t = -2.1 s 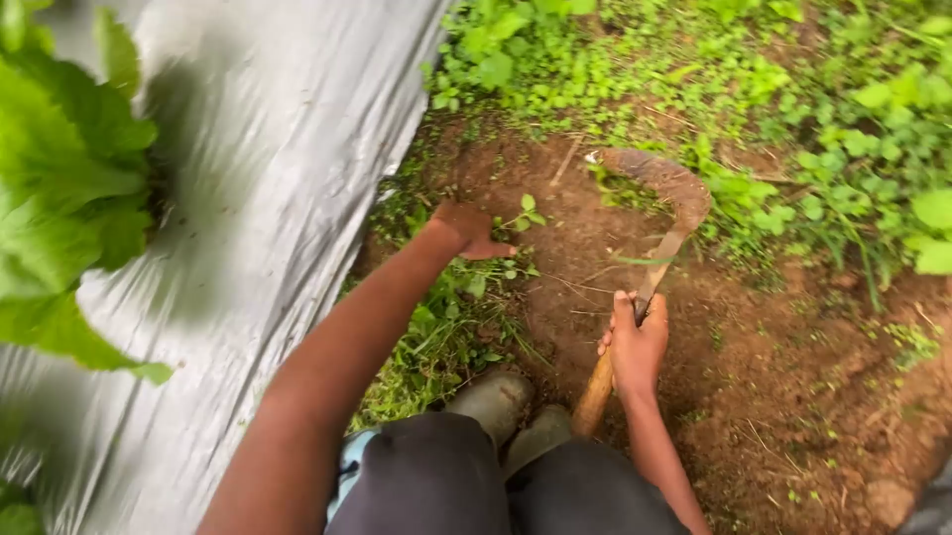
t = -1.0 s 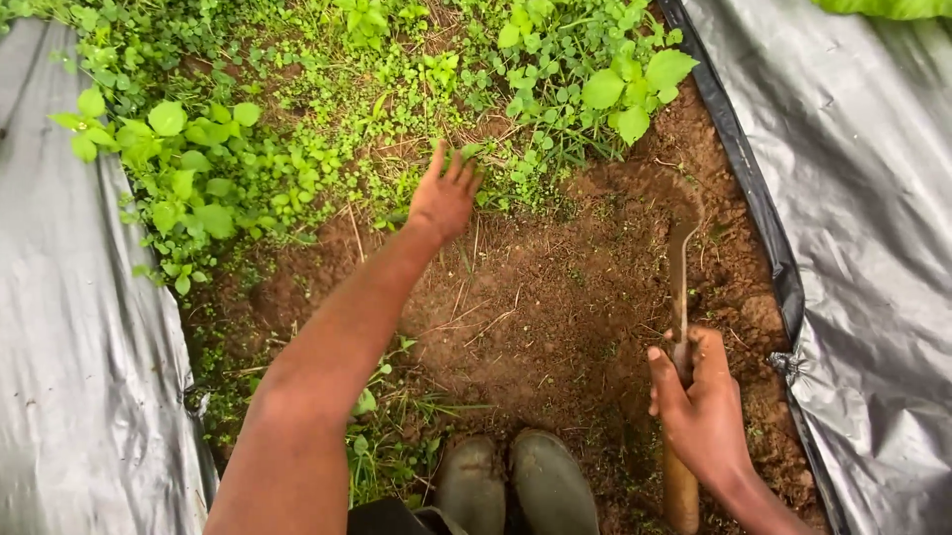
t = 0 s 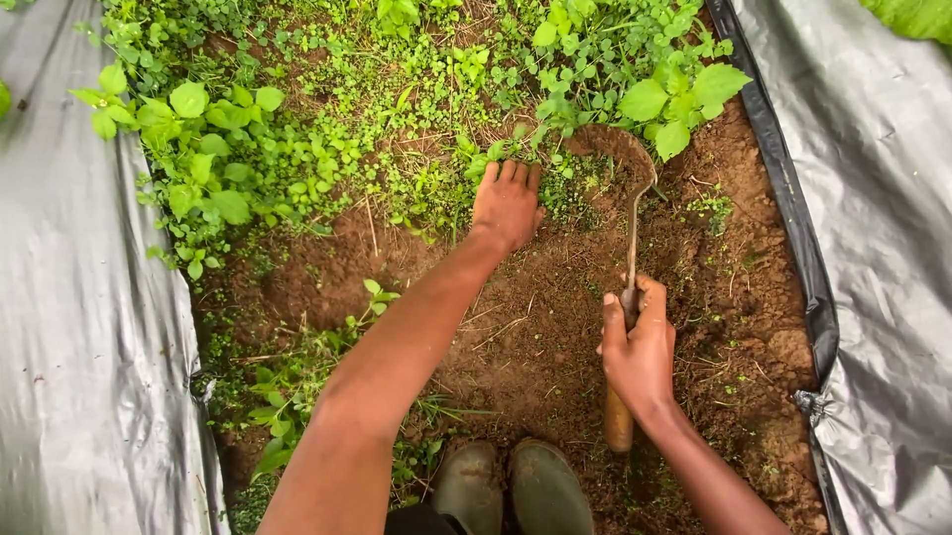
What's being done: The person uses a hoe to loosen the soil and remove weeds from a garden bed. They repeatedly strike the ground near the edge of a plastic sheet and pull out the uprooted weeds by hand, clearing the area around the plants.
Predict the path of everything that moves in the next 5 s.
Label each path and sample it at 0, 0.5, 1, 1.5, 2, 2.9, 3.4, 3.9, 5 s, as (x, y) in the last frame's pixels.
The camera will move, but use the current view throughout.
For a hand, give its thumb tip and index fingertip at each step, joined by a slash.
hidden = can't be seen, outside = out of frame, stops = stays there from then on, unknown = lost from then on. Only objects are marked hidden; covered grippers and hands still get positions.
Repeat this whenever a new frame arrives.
curved sickle with wooden handle: (631, 270) (632, 279) (646, 311) (637, 288) (600, 332) (590, 325) (589, 323) (584, 324) (554, 312)
handful of green weeds and grass: (518, 152) (518, 152) (518, 152) (518, 152) (526, 163) (519, 166) (521, 165) (514, 160) (492, 159)
left hand: (541, 213)/(533, 173) (538, 211)/(529, 186) (564, 232)/(557, 181) (547, 216)/(553, 208) (530, 206)/(542, 212) (526, 210)/(537, 215) (532, 206)/(543, 205) (526, 207)/(542, 203) (494, 212)/(530, 203)
right hand: (610, 310)/(621, 284) (610, 320)/(619, 289) (623, 351)/(632, 329) (615, 325)/(620, 300) (560, 350)/(584, 335) (563, 352)/(580, 332) (563, 346)/(587, 324) (549, 352)/(568, 331) (520, 338)/(534, 316)

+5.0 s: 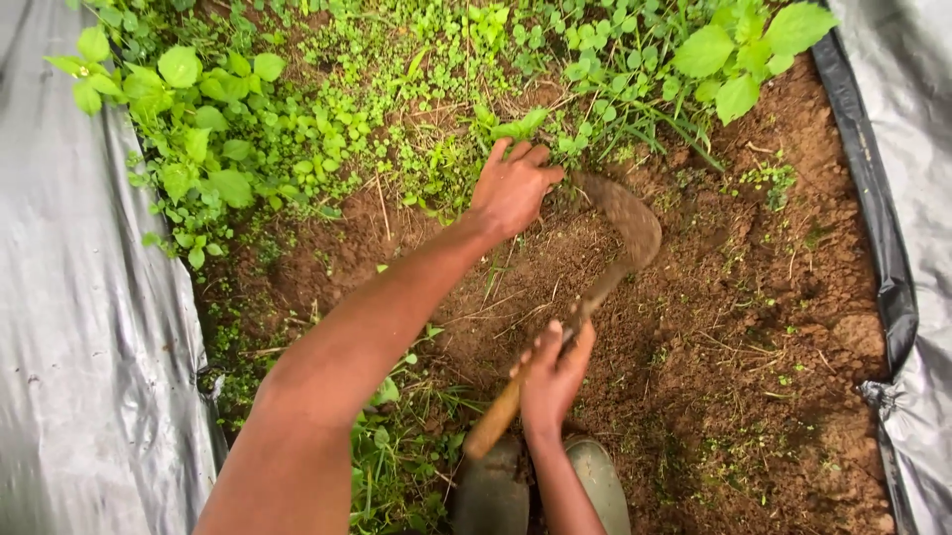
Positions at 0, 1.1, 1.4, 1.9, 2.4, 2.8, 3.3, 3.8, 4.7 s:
curved sickle with wooden handle: (592, 299) (581, 309) (582, 321) (595, 308) (564, 319) (573, 293) (598, 300) (573, 287) (607, 298)
handful of green weeds and grass: (521, 131) (525, 135) (524, 137) (517, 138) (511, 139) (509, 141) (502, 140) (504, 144) (506, 153)
left hand: (521, 190)/(560, 180) (538, 202)/(535, 193) (533, 200)/(544, 170) (529, 212)/(537, 167) (506, 190)/(516, 177) (506, 188)/(513, 184) (506, 180)/(513, 182) (506, 184)/(514, 182) (511, 198)/(516, 187)
right hand: (555, 327)/(569, 303) (541, 330)/(545, 328) (538, 343)/(547, 338) (550, 326)/(567, 312) (525, 356)/(530, 341) (535, 319)/(550, 302) (559, 321)/(573, 303) (541, 316)/(549, 302) (567, 321)/(579, 307)

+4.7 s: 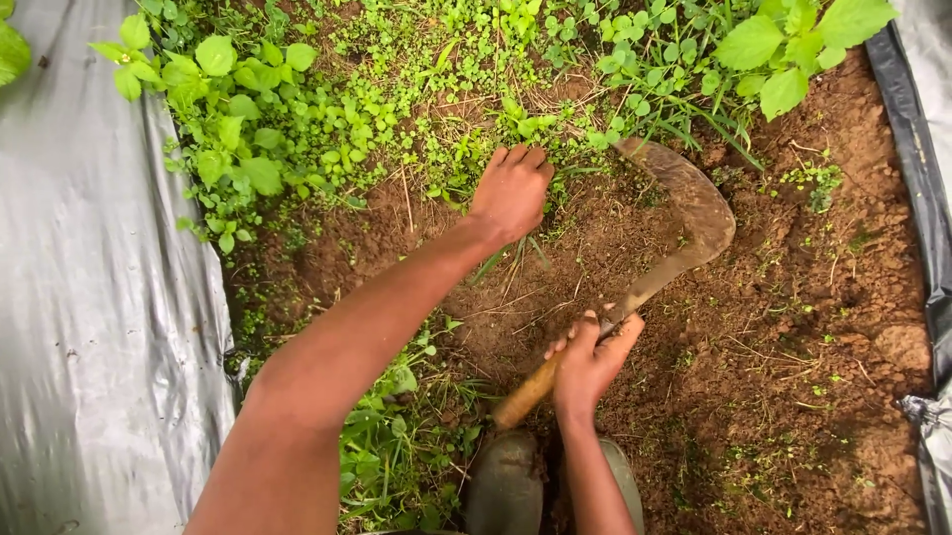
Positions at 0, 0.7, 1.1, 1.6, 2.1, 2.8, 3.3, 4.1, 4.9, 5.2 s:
curved sickle with wooden handle: (634, 297) (610, 287) (614, 283) (646, 299) (597, 289) (617, 297) (577, 307) (600, 320) (463, 346) (455, 339)
handful of green weeds and grass: (535, 146) (541, 157) (548, 171) (548, 188) (550, 193) (544, 198) (542, 213) (513, 243) (463, 277) (434, 281)
left hand: (538, 192)/(543, 181) (517, 182)/(523, 188) (518, 188)/(527, 197) (517, 191)/(524, 202) (520, 190)/(521, 203) (517, 194)/(521, 206) (504, 215)/(520, 216) (458, 248)/(485, 250) (463, 267)/(460, 267) (422, 282)/(420, 270)
right hand: (591, 319)/(604, 305) (577, 317)/(581, 305) (580, 316)/(584, 304) (599, 316)/(616, 306) (563, 325)/(568, 309) (578, 318)/(587, 308) (546, 339)/(546, 329) (552, 340)/(560, 340) (439, 383)/(442, 374) (438, 379)/(441, 360)

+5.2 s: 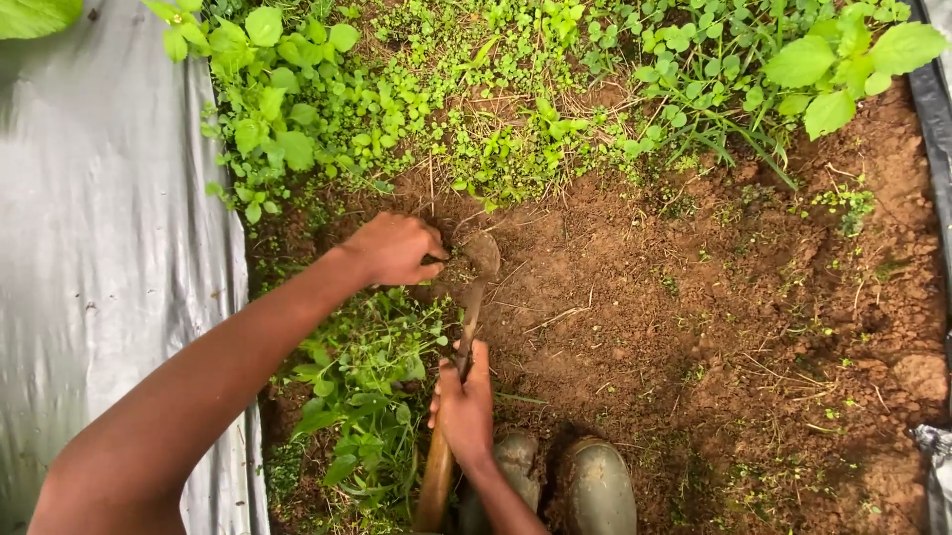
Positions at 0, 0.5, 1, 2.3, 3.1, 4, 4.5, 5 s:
curved sickle with wooden handle: (467, 330) (521, 314) (469, 329) (501, 347) (486, 341) (532, 314) (749, 223) (616, 255)
handful of green weeds and grass: (451, 270) (415, 295) (405, 344) (405, 344) (405, 344) hidden hidden hidden
left hand: (440, 270)/(438, 259) (423, 268)/(414, 248) (414, 296)/(410, 275) (415, 302)/(402, 299) (428, 316)/(421, 275) (440, 327)/(389, 357) (521, 295)/(495, 254) (521, 208)/(511, 141)
right hand: (448, 368)/(451, 349) (507, 331)/(504, 322) (464, 352)/(461, 346) (502, 371)/(498, 374) (487, 362)/(486, 354) (536, 346)/(516, 314) (730, 275)/(731, 228) (592, 287)/(599, 267)

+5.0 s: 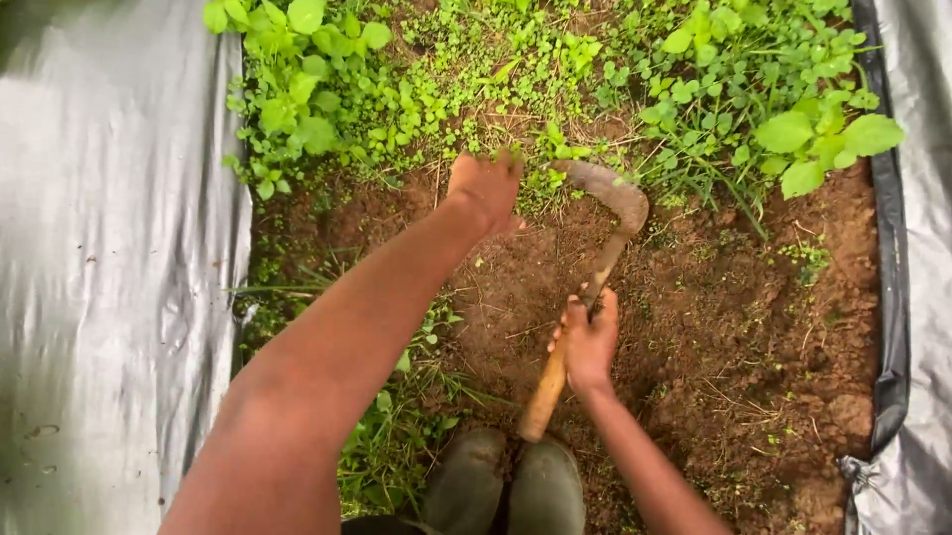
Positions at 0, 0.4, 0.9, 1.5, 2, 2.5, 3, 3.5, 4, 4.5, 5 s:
curved sickle with wooden handle: (598, 279) (591, 275) (610, 269) (593, 279) (596, 280) (596, 294) (612, 301) (607, 302) (585, 307) (584, 303) (584, 291)
left hand: (516, 225)/(514, 163) (506, 230)/(481, 211) (497, 226)/(491, 237) (500, 223)/(490, 230) (492, 225)/(485, 230) (493, 229)/(488, 230) (485, 236)/(485, 231) (488, 236)/(488, 226) (492, 238)/(491, 232) (494, 236)/(494, 225) (495, 233)/(497, 224)
right hand: (572, 306)/(581, 288) (571, 303)/(572, 291) (589, 291)/(591, 279) (575, 303)/(576, 295) (574, 304)/(574, 295) (577, 321)/(582, 310) (582, 327)/(591, 317) (582, 330)/(585, 321) (565, 335)/(567, 325) (566, 326)/(565, 316) (567, 310)/(567, 300)

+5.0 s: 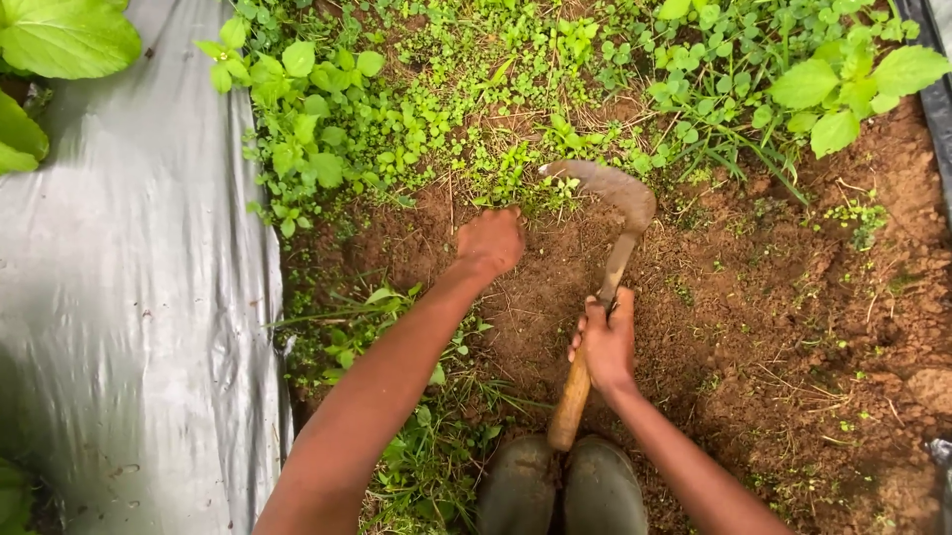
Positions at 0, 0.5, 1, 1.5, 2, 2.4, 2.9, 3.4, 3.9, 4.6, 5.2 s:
curved sickle with wooden handle: (610, 282) (603, 282) (597, 291) (598, 287) (543, 347) (555, 354) (662, 304) (671, 299) (661, 292) (685, 297) (662, 299)
small tuft of green weeds: (550, 190) (544, 192) (530, 204) (524, 210) (492, 236) (472, 288) (436, 277) stops
left hand: (513, 232)/(515, 223) (518, 232)/(515, 232) (511, 235)/(507, 234) (508, 248)/(504, 249) (505, 298)/(503, 239) (482, 320)/(460, 299) (573, 249)/(554, 225) (555, 213)/(560, 203) (560, 211)/(561, 206) (521, 223)/(516, 235) (543, 222)/(540, 206)
right hand: (593, 304)/(593, 294) (588, 305)/(586, 298) (585, 318)/(582, 312) (585, 311)/(582, 305) (539, 379)/(536, 345) (546, 382)/(541, 372) (636, 335)/(647, 316) (649, 329)/(661, 306) (641, 323)/(646, 306) (663, 327)/(671, 303) (650, 321)/(651, 310)

